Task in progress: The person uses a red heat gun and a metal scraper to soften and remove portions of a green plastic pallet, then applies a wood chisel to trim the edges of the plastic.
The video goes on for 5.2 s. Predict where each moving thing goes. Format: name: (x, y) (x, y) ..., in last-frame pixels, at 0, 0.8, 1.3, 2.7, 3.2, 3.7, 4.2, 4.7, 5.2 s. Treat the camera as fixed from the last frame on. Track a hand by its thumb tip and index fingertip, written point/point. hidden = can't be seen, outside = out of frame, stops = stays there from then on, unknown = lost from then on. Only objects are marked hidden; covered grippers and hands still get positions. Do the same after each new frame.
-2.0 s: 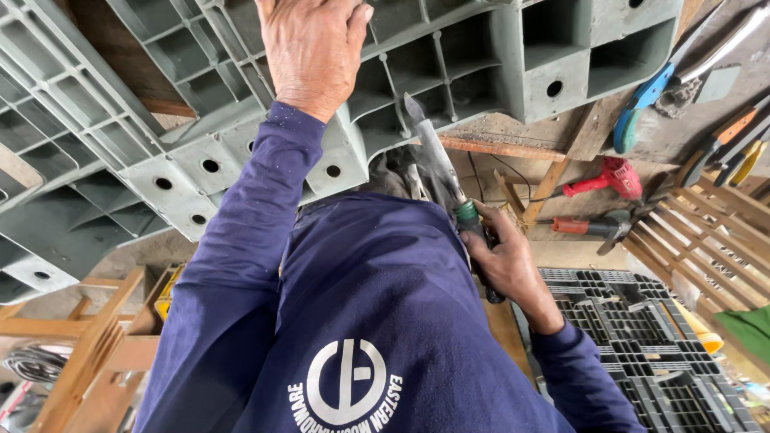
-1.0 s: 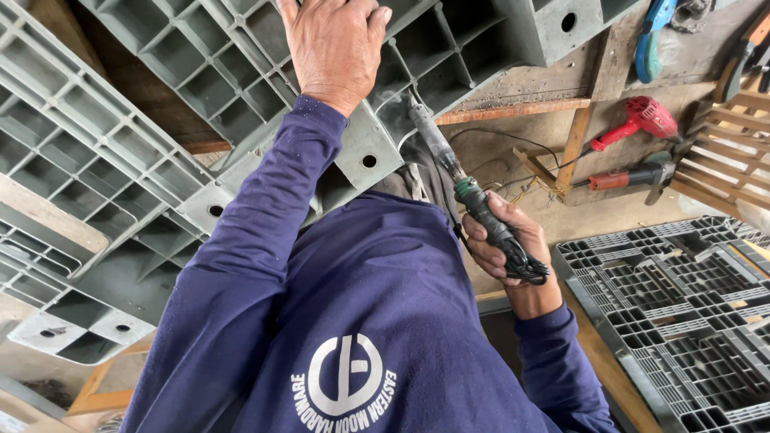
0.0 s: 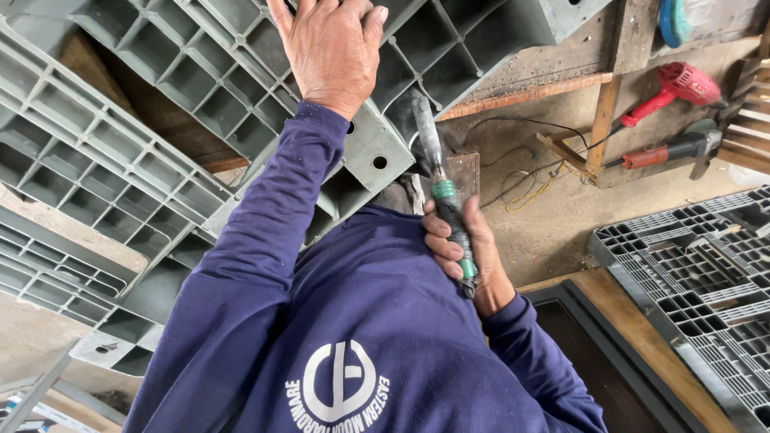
green-handled soldering iron with blade tip: (442, 186) (412, 186) (407, 186) (390, 185) (388, 187) (402, 184) (482, 174) (598, 135) (612, 112)
left hand: (380, 11)/(369, 12) (384, 16)/(373, 16) (392, 64)/(392, 43) (395, 58)/(398, 40) (394, 59)/(398, 41) (391, 59)/(398, 44) (441, 83)/(439, 75) (596, 195)/(592, 184) (592, 177)/(597, 160)
right hand: (469, 201)/(431, 207) (431, 218)/(415, 213) (431, 215)/(415, 212) (430, 217)/(414, 211) (430, 216)/(412, 211) (457, 213)/(437, 212) (526, 234)/(529, 211) (618, 201)/(623, 177) (602, 173)/(603, 149)

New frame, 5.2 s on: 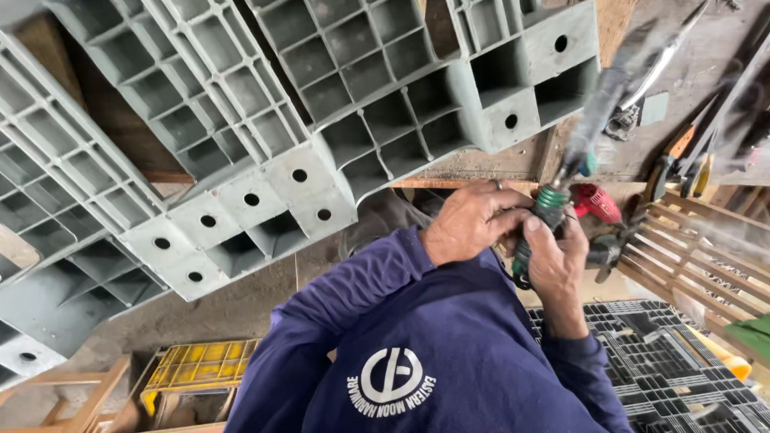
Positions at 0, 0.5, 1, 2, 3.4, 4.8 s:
green-handled soldering iron with blade tip: (558, 186) (577, 135) (680, 20) outside stops
left hand: (525, 219)/(529, 206) (574, 158)/(577, 149) (669, 66)/(669, 55) outside outside outside
right hand: (534, 217)/(535, 199) (580, 157)/(587, 140) (713, 14)/outside outside outside outside

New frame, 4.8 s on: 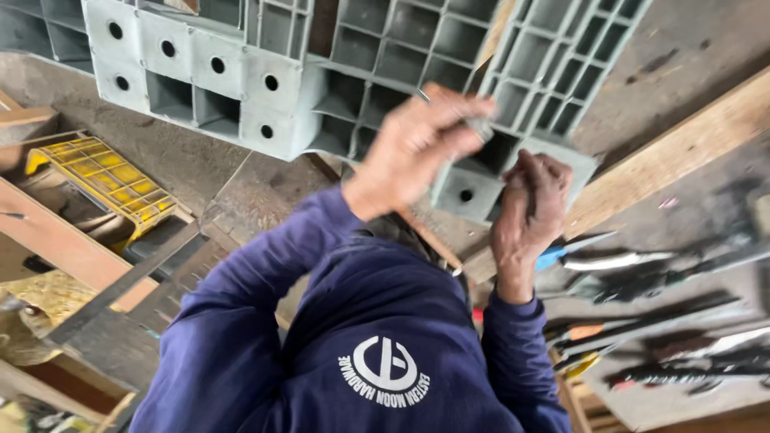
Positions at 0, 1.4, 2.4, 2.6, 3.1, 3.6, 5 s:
gray-green plastic pallet: (337, 66) (337, 66) (337, 66) (337, 66) (337, 66) (337, 66) (207, 7)
small gray rag: (474, 127) hidden (382, 129) (361, 119) (558, 171) outside outside
left hand: (476, 138)/(493, 106) (344, 128)/(354, 110) (343, 133)/(350, 122) (338, 123)/(353, 118) (559, 214)/(584, 167) outside (305, 129)/(254, 70)
right hand: (520, 170)/(525, 152) (457, 118)/(453, 93) (446, 125)/(443, 104) (450, 134)/(452, 113) (544, 197)/(592, 186) outside (314, 142)/(310, 131)

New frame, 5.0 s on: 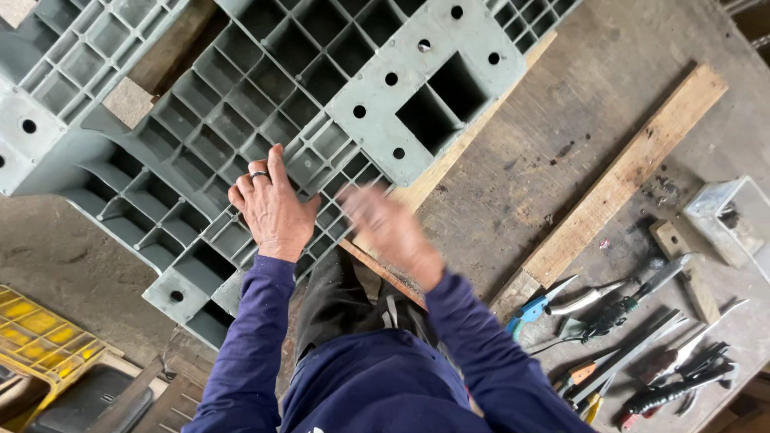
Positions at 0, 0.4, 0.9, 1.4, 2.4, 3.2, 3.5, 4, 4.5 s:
gray-green plastic pallet: (259, 96) (230, 122) (238, 168) (292, 161) (282, 101) (312, 89) (324, 97) (317, 103) (327, 94)
left hand: (324, 198)/(271, 146) (319, 153)/(282, 159) (309, 196)/(286, 201) (265, 231)/(248, 220) (174, 198)/(182, 191) (242, 183)/(228, 194) (292, 156)/(277, 180) (290, 150)/(279, 174) (231, 89)/(213, 65)
right hand: (347, 213)/(341, 203) (328, 63)/(354, 67) (362, 67)/(394, 85) (359, 174)/(390, 175) (365, 191)/(375, 191) (376, 189)/(383, 187) (381, 184)/(388, 186) (382, 168)/(399, 184) (429, 202)/(437, 206)

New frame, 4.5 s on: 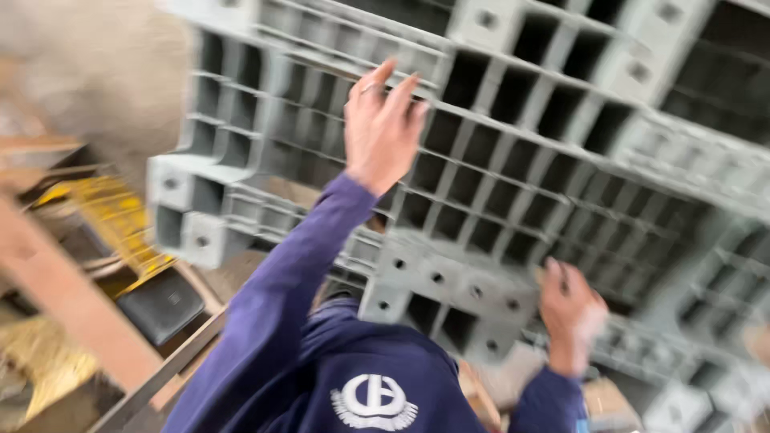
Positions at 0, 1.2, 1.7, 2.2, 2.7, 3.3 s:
gray-green plastic pallet: (493, 138) (501, 150) (594, 147) (484, 190) stops
green-handled soldering iron with blade tip: outside outside outside outside outside (492, 318)
left hand: (422, 116)/(417, 92) (497, 104)/(502, 92) (562, 207)/(541, 199) (669, 407)/(680, 395) (600, 362)/(605, 352) (428, 129)/(428, 122)
right hand: (551, 270)/(555, 275) (566, 237)/(571, 241) (623, 236)/(636, 241) outside outside (462, 354)/(474, 328)

